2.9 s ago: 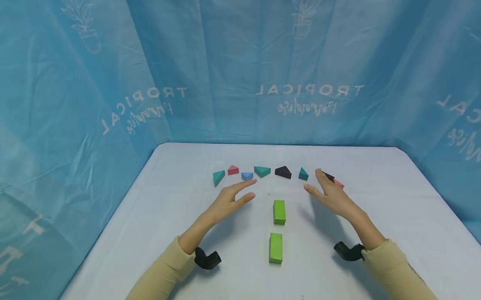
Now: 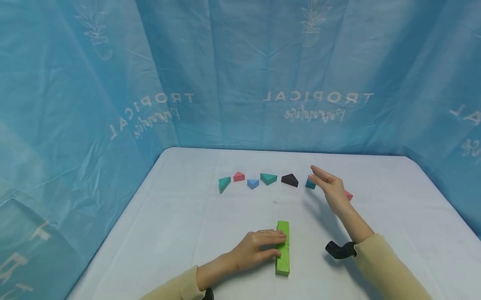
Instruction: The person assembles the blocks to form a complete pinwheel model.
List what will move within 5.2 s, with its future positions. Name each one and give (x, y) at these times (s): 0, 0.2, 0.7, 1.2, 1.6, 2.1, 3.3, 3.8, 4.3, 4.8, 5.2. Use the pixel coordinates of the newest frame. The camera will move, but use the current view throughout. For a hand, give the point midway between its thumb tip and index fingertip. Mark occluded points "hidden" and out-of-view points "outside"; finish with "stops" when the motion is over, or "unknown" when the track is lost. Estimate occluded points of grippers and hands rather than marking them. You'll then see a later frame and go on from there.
small teal-blue triangular block: (310, 183) (310, 183) (309, 184) (308, 183) (308, 183) (311, 177) (281, 201) (282, 204) (281, 212) (281, 216) (281, 217)
right hand: (305, 170) (304, 168) (301, 174) (301, 177) (300, 177) (303, 169) (272, 197) (274, 195) (274, 206) (275, 213) (275, 214)

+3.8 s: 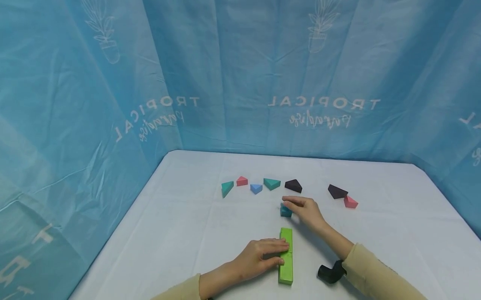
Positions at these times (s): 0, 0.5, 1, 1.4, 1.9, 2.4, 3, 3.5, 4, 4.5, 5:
small teal-blue triangular block: (286, 210) (285, 218) (285, 223) stops
black triangular block: (337, 192) (337, 192) (337, 192) (337, 192) (337, 192) (337, 192) (335, 191) (336, 183) (311, 190) (297, 205) (293, 217)
right hand: (278, 200) (278, 211) (278, 219) (279, 219) (317, 181) (335, 182) (330, 189) (332, 182) (307, 189) (292, 204) (287, 216)

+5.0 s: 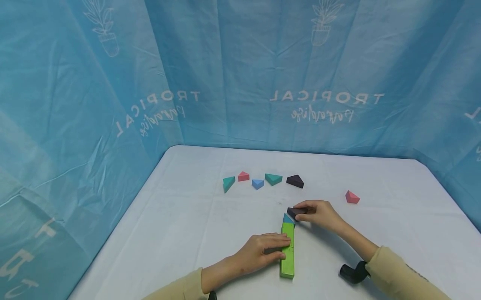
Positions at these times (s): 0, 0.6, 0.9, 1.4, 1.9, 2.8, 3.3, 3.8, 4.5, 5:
small pink triangular block: (352, 197) (352, 197) (352, 197) (352, 197) (352, 197) (351, 197) (350, 196) (335, 194) (303, 193) (289, 208)
right hand: (289, 212) (290, 211) (288, 214) (309, 190) (360, 177) (346, 192) (344, 192) (329, 190) (297, 190) (284, 206)

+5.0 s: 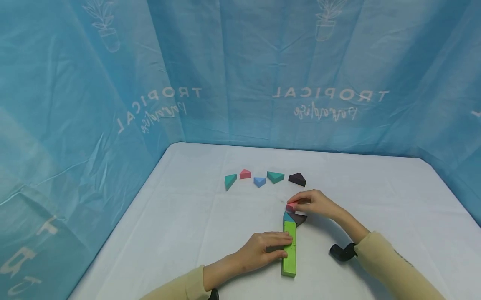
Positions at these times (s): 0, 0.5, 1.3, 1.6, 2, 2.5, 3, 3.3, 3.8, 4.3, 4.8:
right hand: (286, 204) (285, 204) (289, 208) (291, 214) (289, 213) (295, 190) (293, 174) (293, 177) (294, 176) (292, 174) (290, 174)

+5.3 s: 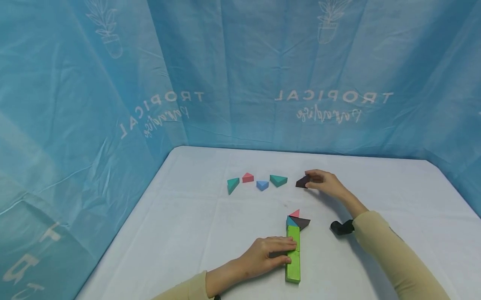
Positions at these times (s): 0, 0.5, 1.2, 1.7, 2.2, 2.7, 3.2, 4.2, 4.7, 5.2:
black triangular block: (303, 182) (304, 176) (294, 193) (294, 202) stops
right hand: (299, 178) (299, 172) (289, 189) (288, 194) (286, 197) (286, 198) (285, 200) (295, 227) (291, 245) (290, 248)

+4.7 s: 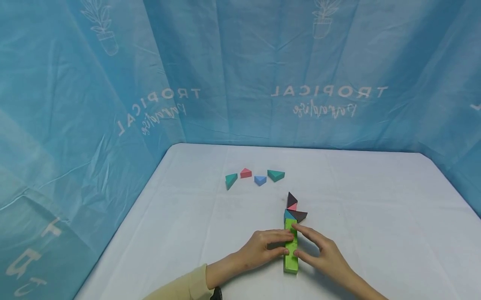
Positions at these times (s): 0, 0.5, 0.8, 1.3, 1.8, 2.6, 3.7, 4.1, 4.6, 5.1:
small light blue triangular block: (260, 180) (260, 180) (260, 180) (260, 180) (260, 180) (261, 181) (260, 183) (262, 185) (263, 185) (266, 189)

